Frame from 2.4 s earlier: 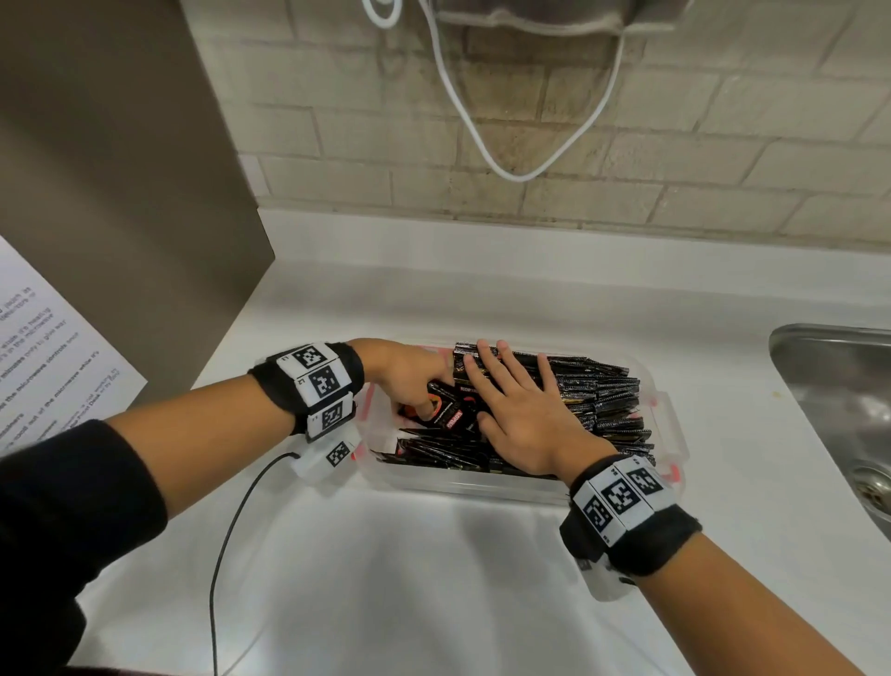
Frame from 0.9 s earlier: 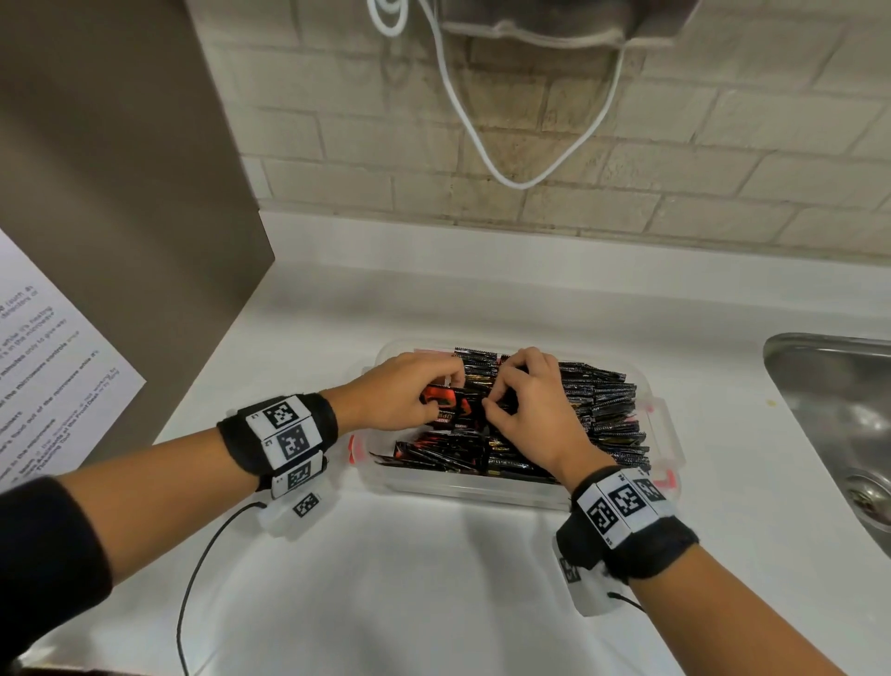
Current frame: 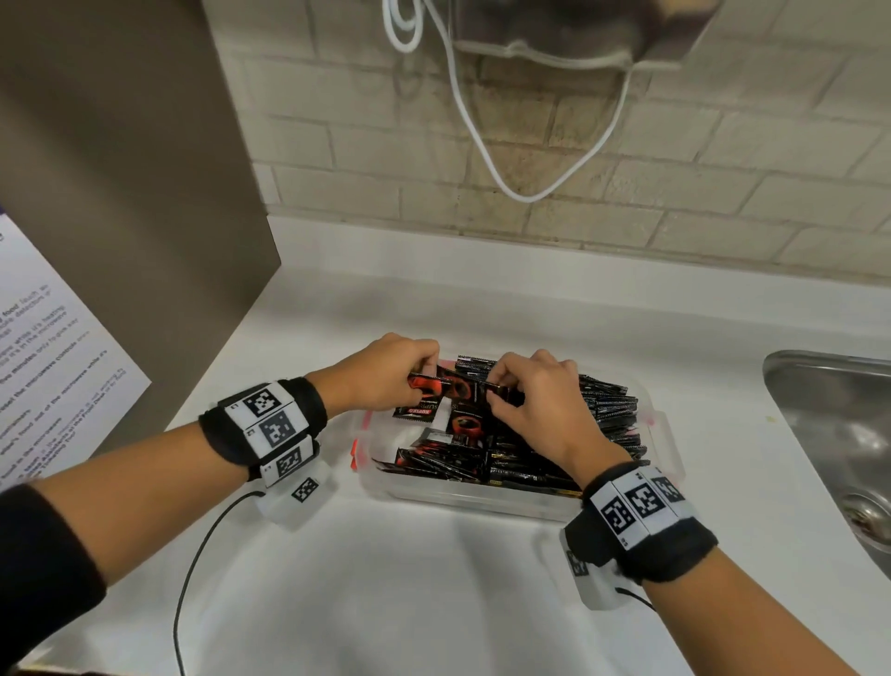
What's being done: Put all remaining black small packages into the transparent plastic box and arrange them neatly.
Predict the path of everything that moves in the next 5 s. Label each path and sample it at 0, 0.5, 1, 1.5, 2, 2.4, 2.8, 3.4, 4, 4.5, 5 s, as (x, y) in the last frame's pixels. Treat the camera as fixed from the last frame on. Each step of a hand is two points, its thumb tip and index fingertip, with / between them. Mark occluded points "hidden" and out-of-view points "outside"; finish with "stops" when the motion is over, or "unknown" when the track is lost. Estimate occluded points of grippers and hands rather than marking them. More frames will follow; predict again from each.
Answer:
black and red sachet: (448, 385) (459, 393) (451, 391) (456, 399) (469, 403) (470, 403) (474, 406) hidden hidden hidden hidden
left hand: (417, 392)/(422, 379) (450, 402)/(443, 387) (446, 385)/(460, 383) (445, 409)/(460, 378) (452, 411)/(477, 381) (457, 421)/(460, 394) (472, 422)/(462, 388) (456, 448)/(454, 435) (446, 415)/(443, 401) (448, 441)/(445, 441) (449, 440)/(433, 438)
right hand: (487, 393)/(489, 383) (485, 399)/(470, 356) (480, 394)/(466, 395) (487, 398)/(465, 365) (490, 399)/(467, 344) (491, 399)/(479, 383) (487, 399)/(466, 386) (493, 403)/(490, 396) (481, 402)/(478, 385) (484, 410)/(475, 393) (490, 409)/(481, 405)

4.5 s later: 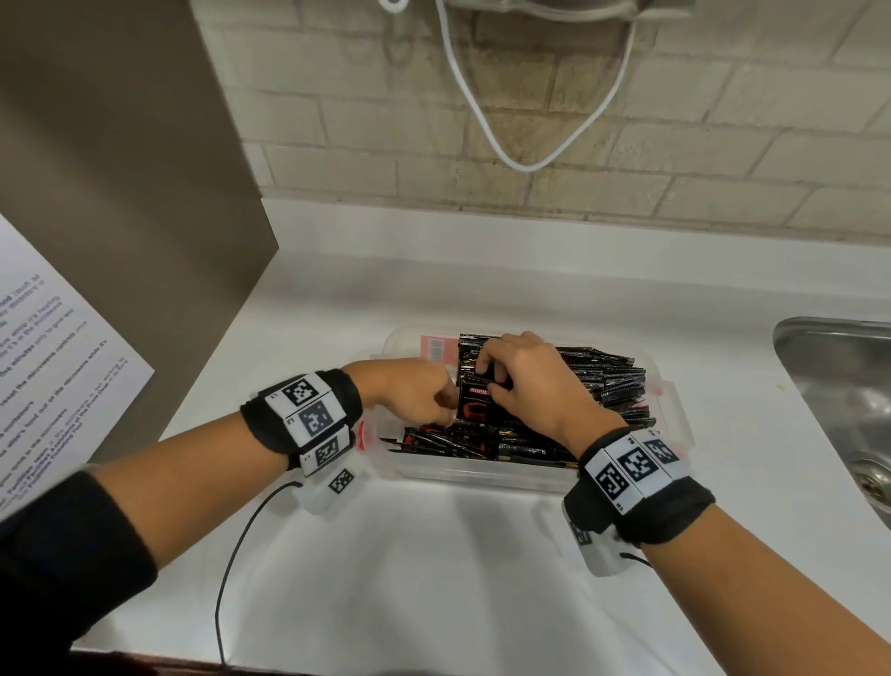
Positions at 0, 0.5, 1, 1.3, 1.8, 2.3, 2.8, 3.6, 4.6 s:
small bunch of black sachets: hidden (473, 398) (459, 387) (456, 390) (464, 384) (461, 374) (467, 366) (479, 390) hidden
left hand: (455, 419)/(452, 419) (456, 419)/(439, 418) (454, 407)/(443, 390) (461, 383)/(443, 395) (456, 381)/(476, 360) (464, 353)/(500, 329) (475, 376)/(464, 341) (435, 381)/(445, 381) (452, 362)/(441, 357)
right hand: (490, 387)/(480, 371) (496, 386)/(487, 382) (481, 396)/(489, 373) (494, 393)/(494, 381) (488, 396)/(491, 385) (496, 361)/(498, 350) (479, 358)/(479, 346) (490, 407)/(484, 376) (480, 387)/(478, 378)

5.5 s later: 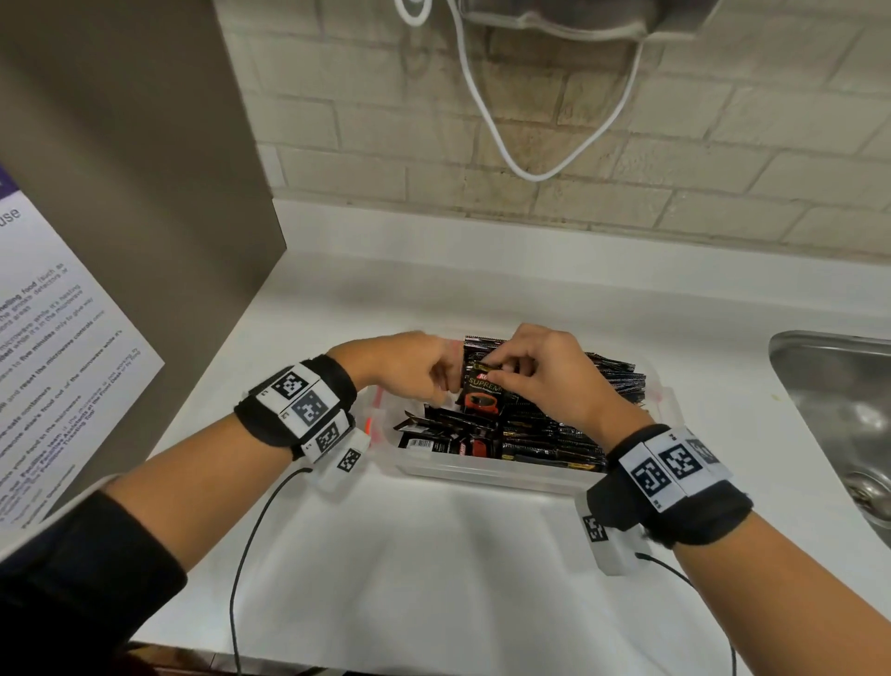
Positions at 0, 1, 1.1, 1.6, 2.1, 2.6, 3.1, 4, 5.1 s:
black and red sachet: hidden (443, 365) (444, 368) (431, 374) (432, 358) (448, 347) (457, 373) (476, 392) hidden
left hand: (444, 399)/(457, 389) (450, 380)/(444, 371) (447, 383)/(436, 368) (434, 395)/(431, 374) (436, 355)/(448, 364) (446, 343)/(476, 341) (452, 354)/(490, 358) (450, 419)/(459, 401) (476, 431)/(474, 380)
right hand: (489, 376)/(482, 362) (478, 413)/(482, 383) (481, 405)/(487, 383) (486, 385)/(479, 378) (483, 399)/(465, 392) (481, 379)/(474, 379) (496, 405)/(497, 390) (497, 397)/(489, 393) (485, 407)/(485, 393)

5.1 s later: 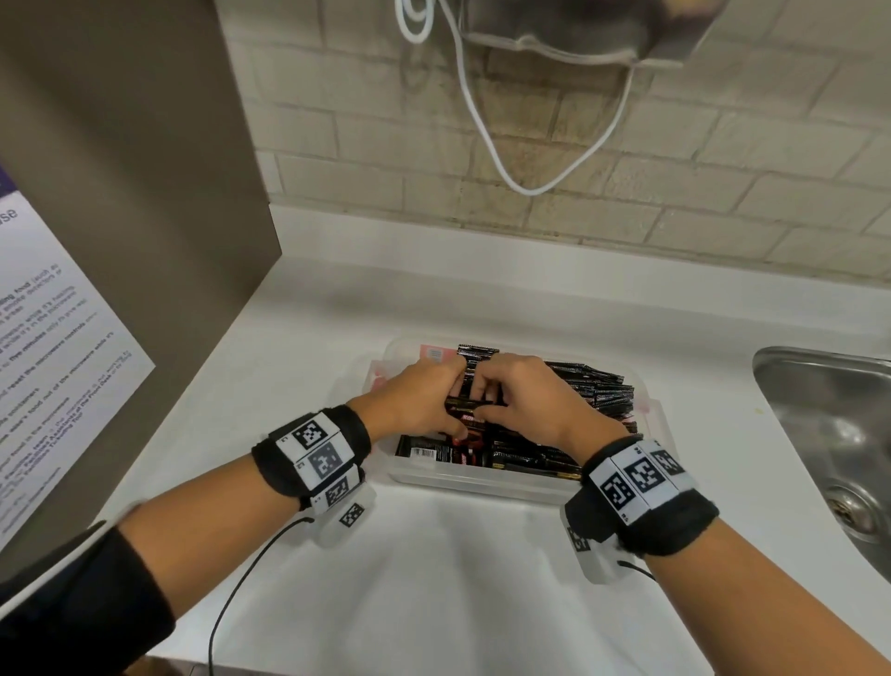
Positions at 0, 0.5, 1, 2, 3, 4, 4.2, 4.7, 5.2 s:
black and red sachet: hidden hidden (444, 415) (457, 407) (471, 400) hidden hidden hidden hidden
black and red sachet: hidden hidden hidden hidden hidden (443, 394) (448, 388) (456, 411) (448, 404)
left hand: (467, 439)/(467, 389) (447, 462)/(432, 442) (419, 423)/(425, 409) (485, 376)/(473, 381) (453, 427)/(457, 399) (432, 398)/(426, 387) (428, 388)/(418, 372) (459, 410)/(463, 417) (455, 404)/(467, 398)
right hand: (477, 416)/(477, 402) (488, 421)/(476, 408) (495, 419)/(484, 410) (492, 388)/(479, 363) (486, 403)/(464, 386) (490, 419)/(476, 402) (489, 420)/(478, 404) (486, 436)/(479, 409) (484, 441)/(482, 431)

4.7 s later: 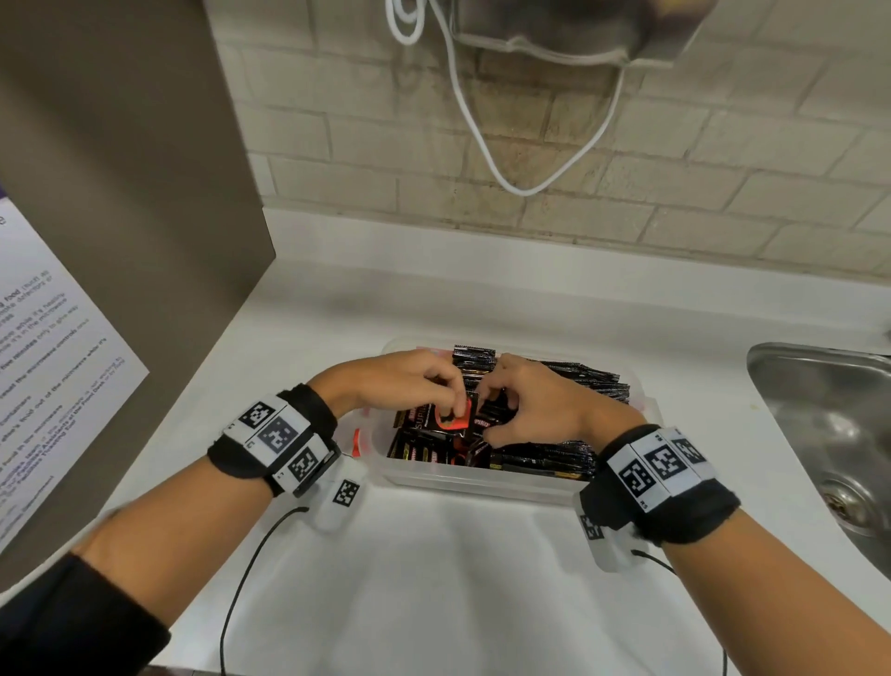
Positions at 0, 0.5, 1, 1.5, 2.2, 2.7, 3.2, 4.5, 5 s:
black and red sachet: hidden hidden hidden hidden hidden (425, 437) (413, 441) (469, 431) (477, 400)
left hand: (455, 411)/(459, 419) (452, 405)/(463, 399) (452, 407)/(463, 391) (436, 401)/(442, 405) (447, 474)/(431, 443) (416, 437)/(430, 416) (411, 435)/(437, 430) (459, 442)/(461, 428) (453, 425)/(451, 413)
right hand: (483, 436)/(476, 409) (481, 442)/(479, 431) (483, 433)/(495, 424) (485, 424)/(475, 410) (483, 426)/(469, 410) (484, 428)/(469, 412) (483, 433)/(465, 414) (478, 433)/(475, 425) (498, 390)/(501, 373)

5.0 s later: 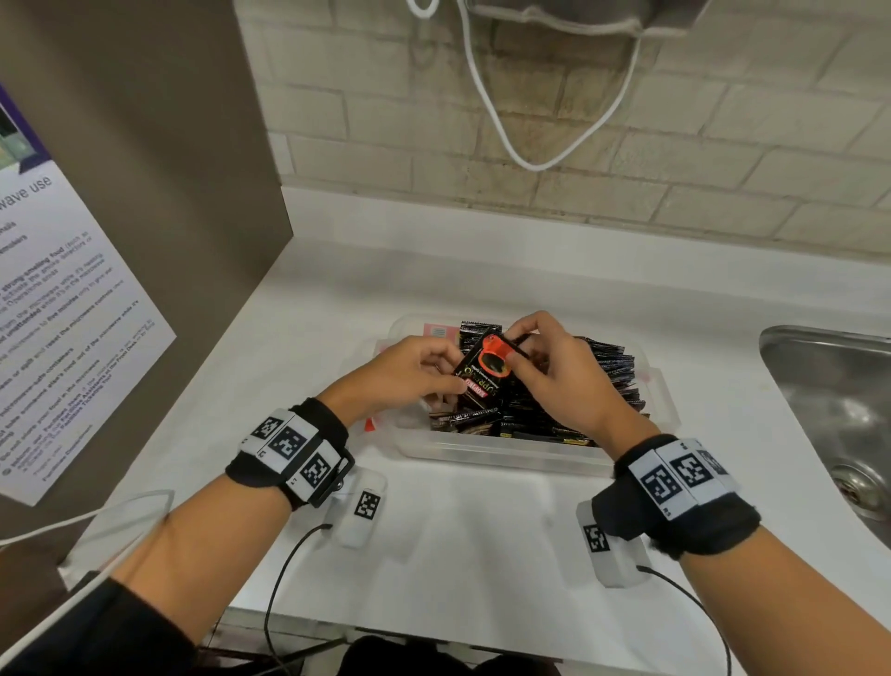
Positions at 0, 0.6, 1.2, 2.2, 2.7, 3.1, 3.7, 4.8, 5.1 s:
black and red sachet: (486, 365) (470, 367) (446, 358) hidden hidden hidden hidden hidden hidden
left hand: (463, 389)/(461, 378) (449, 364)/(459, 366) (428, 357)/(428, 353) (487, 378)/(464, 373) (479, 340)/(465, 356) (475, 336)/(453, 347) (495, 321)/(496, 338) (537, 415)/(535, 329) (535, 395)/(529, 323)
right hand: (507, 355)/(509, 340) (476, 416)/(473, 403) (482, 401)/(484, 411) (463, 433)/(474, 360) (583, 400)/(584, 346) (571, 409)/(581, 351) (555, 437)/(572, 345) (548, 413)/(568, 333) (543, 395)/(563, 326)

